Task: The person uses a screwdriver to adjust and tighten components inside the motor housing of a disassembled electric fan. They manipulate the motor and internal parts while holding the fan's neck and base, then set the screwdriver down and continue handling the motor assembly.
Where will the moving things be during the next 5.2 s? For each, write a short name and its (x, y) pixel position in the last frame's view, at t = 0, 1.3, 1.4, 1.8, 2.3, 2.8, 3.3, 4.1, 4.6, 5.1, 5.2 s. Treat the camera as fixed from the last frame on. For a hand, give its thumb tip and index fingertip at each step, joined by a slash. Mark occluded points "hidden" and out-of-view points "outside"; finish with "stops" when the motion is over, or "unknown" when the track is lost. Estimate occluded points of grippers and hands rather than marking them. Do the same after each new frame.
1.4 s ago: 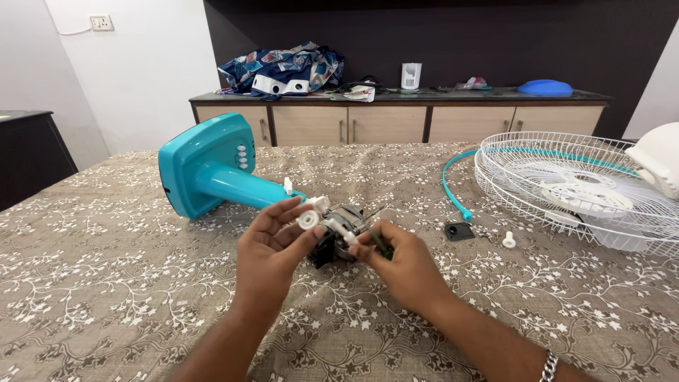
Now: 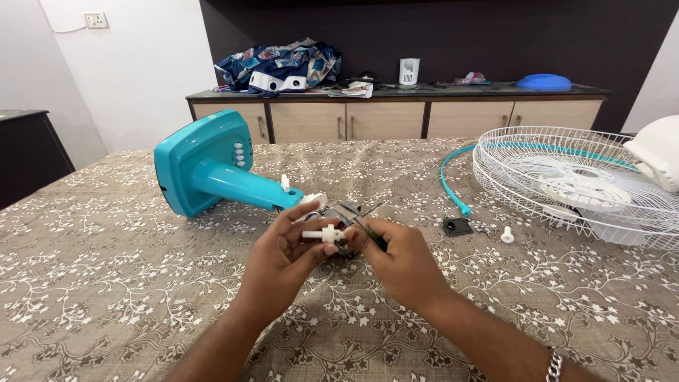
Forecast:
teal fan base with neck: (210, 170) (210, 170) (210, 170) (210, 170) (210, 170) (210, 170) (210, 170) (208, 176) (183, 194) stops
metal fan motor assembly: (339, 221) (339, 221) (339, 221) (339, 221) (339, 221) (339, 221) (339, 221) (339, 229) (339, 235) stops
green-handled screwdriver: (373, 236) (375, 237) (369, 241) (365, 241) (414, 205) (465, 187) (444, 185) (376, 225) (381, 220) stops
white plastic gear shaft: (327, 235) (317, 240) (315, 243) (325, 247) (378, 198) (444, 194) (446, 198) (450, 207) stops
left hand: (324, 248)/(319, 207) (320, 256)/(318, 227) (323, 258)/(319, 232) (333, 259)/(322, 223) (330, 256)/(296, 223) (326, 259)/(309, 232) (272, 207)/(260, 215) (252, 187)/(258, 197) (258, 215)/(248, 241) (312, 264)/(310, 234) (311, 266)/(311, 236)
right hand: (351, 236)/(353, 243) (351, 246)/(352, 235) (349, 252)/(349, 241) (345, 254)/(343, 244) (391, 213)/(387, 214) (452, 200)/(459, 200) (420, 196)/(439, 196) (341, 236)/(358, 212) (352, 235)/(359, 210) (355, 232)/(358, 210) (358, 230)/(363, 214)

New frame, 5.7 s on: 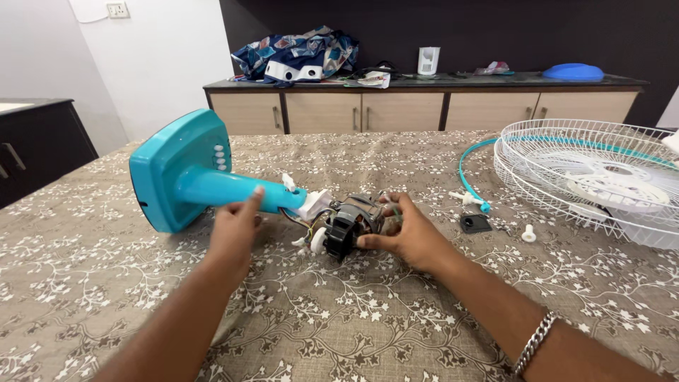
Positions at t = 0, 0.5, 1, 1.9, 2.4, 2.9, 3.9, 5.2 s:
teal fan base with neck: (193, 179) (185, 183) (110, 251) (139, 215) (135, 213) (143, 249) (194, 303) (113, 238)
metal fan motor assembly: (351, 225) (353, 223) (344, 213) (348, 202) (345, 203) (342, 202) (346, 205) (342, 208)
green-handled screwdriver: (395, 211) (382, 211) (375, 184) (385, 211) (383, 208) (385, 201) (391, 203) (393, 203)
left hand: (259, 187)/(255, 199) (244, 179)/(253, 189) (220, 203)/(223, 211) (272, 203)/(237, 199) (255, 210)/(212, 198) (293, 223)/(291, 247) (284, 335)/(273, 274) (59, 171)/(120, 201)
right hand: (360, 243)/(387, 199) (353, 251)/(370, 205) (371, 222)/(348, 182) (356, 215)/(372, 201) (365, 203)/(366, 214) (369, 193)/(368, 210) (375, 191)/(370, 211) (373, 196)/(379, 208)

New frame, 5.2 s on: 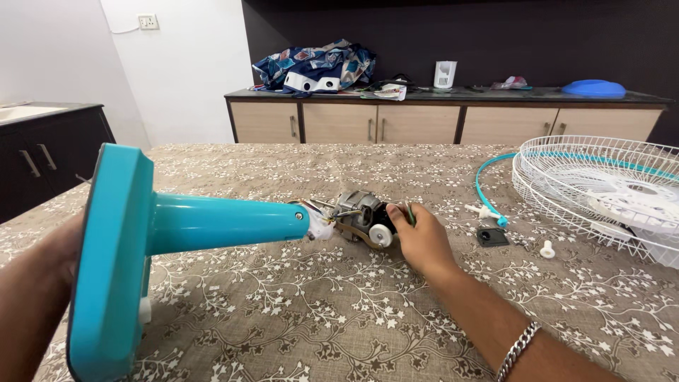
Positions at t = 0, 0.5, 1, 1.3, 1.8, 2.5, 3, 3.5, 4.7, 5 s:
teal fan base with neck: (146, 236) (154, 237) (139, 236) (139, 236) (148, 245) (138, 293) stops
metal fan motor assembly: (364, 218) (369, 215) (368, 213) (369, 216) (360, 208) (352, 213) (329, 202) (345, 209) (349, 210) (357, 210)
green-handled screwdriver: (411, 214) (413, 214) (411, 213) (416, 211) (414, 211) (394, 225) (380, 234) (365, 269) (360, 269) (357, 270)
left hand: (105, 172)/(154, 202) (109, 168)/(120, 186) (315, 181)/(326, 187) (340, 218)/(354, 257) (333, 201)/(359, 209) (347, 204)/(337, 209) (328, 204)/(325, 202) (343, 203)/(353, 221) (346, 203)/(359, 225) (357, 204)/(366, 223)
right hand: (392, 207)/(397, 219) (392, 207)/(398, 215) (390, 211)/(389, 211) (392, 209)/(393, 210) (386, 205)/(388, 203) (393, 211)/(392, 223) (388, 223)/(380, 221) (365, 248)/(347, 246) (365, 243)/(351, 242) (359, 242)/(350, 247)

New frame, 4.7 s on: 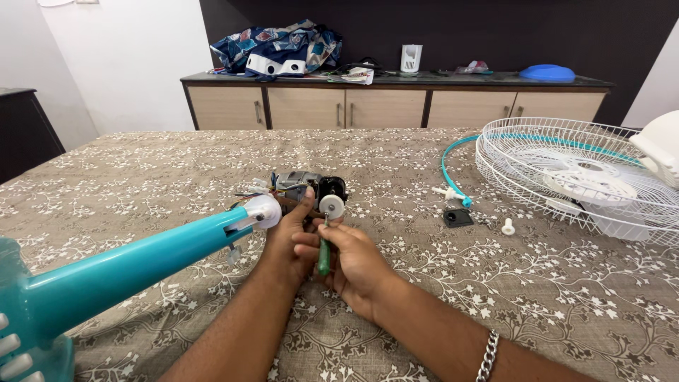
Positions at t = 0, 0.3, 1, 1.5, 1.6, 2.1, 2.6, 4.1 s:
green-handled screwdriver: (325, 253) (322, 254) (316, 254) (335, 241) (336, 255) (336, 252) (336, 253) (311, 250)
left hand: (308, 186)/(324, 208) (319, 186)/(330, 206) (316, 187)/(319, 201) (310, 191)/(316, 201) (306, 189)/(315, 202) (305, 190)/(311, 199) (304, 192)/(309, 201) (315, 193)/(319, 201)
right hand: (328, 225)/(314, 226) (323, 225)/(313, 231) (322, 226)/(328, 227) (337, 218)/(327, 215) (331, 223)/(323, 215) (333, 227)/(328, 224) stops

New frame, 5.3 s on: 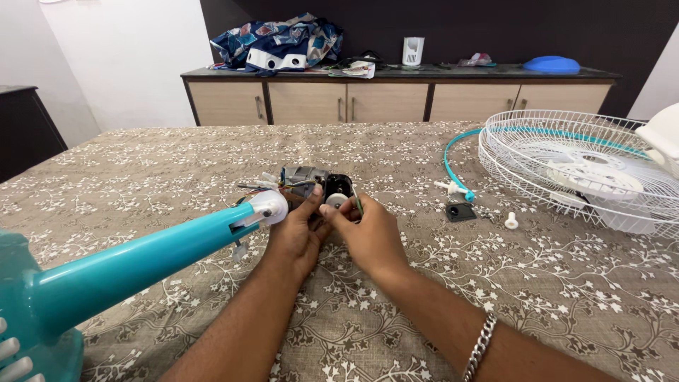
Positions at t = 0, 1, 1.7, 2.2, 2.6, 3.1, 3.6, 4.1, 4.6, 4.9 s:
teal fan base with neck: (72, 292) (72, 292) (72, 292) (72, 292) (72, 292) (72, 292) (72, 292) (72, 292) (76, 235) (124, 192)
metal fan motor assembly: (320, 188) (319, 185) (320, 185) (321, 187) (321, 185) (322, 186) (320, 189) (321, 192) (343, 202) (357, 223)
green-handled screwdriver: (358, 203) (334, 209) (330, 208) (343, 206) (348, 205) (351, 205) (449, 178) (483, 202) (437, 186) (404, 251)
left hand: (316, 189)/(316, 189) (318, 189)/(318, 189) (318, 189)/(316, 192) (319, 190)/(316, 189) (319, 188)/(320, 191) (320, 190)/(319, 190) (317, 188)/(316, 191) (316, 186)/(321, 189) (339, 208)/(343, 207) (346, 229)/(356, 222)
right hand: (324, 210)/(343, 220) (329, 220)/(331, 206) (332, 220)/(332, 209) (331, 217)/(335, 210) (335, 221)/(337, 203) (332, 217)/(337, 212) (419, 193)/(427, 191) (464, 219)/(470, 217) (399, 192)/(412, 192) (361, 198)/(356, 211)

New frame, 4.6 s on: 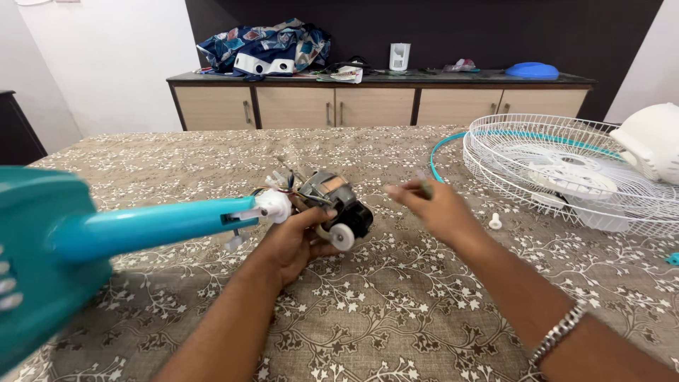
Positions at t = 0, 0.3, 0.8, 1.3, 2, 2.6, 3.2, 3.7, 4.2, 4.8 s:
teal fan base with neck: (69, 239) (117, 196) (116, 202) (108, 199) (119, 184) (121, 189) (145, 164) (186, 155) (191, 154) (147, 156)
metal fan motor assembly: (334, 205) (348, 226) (348, 221) (339, 207) (345, 230) (344, 222) (345, 219) (346, 223) (344, 229) (340, 221)
green-handled screwdriver: (425, 189) (393, 252) (374, 200) (372, 178) (371, 203) (374, 202) (373, 211) (383, 201) hidden hidden
left hand: (330, 211)/(334, 210) (337, 231)/(347, 225) (337, 234)/(342, 217) (176, 188)/(251, 203) (176, 181)/(202, 180) (209, 199)/(213, 188) (232, 174)/(234, 183) (246, 174)/(248, 182) (248, 176)/(257, 201) (214, 164)/(239, 173)
right hand: (388, 195)/(401, 195) (351, 201)/(347, 213) (340, 202)/(336, 206) (338, 203)/(339, 169) (335, 199)/(343, 205) (344, 191)/(354, 206) (341, 235)/(345, 187) (352, 212)/(354, 194) (340, 242)/(343, 192) (331, 240)/(338, 187)

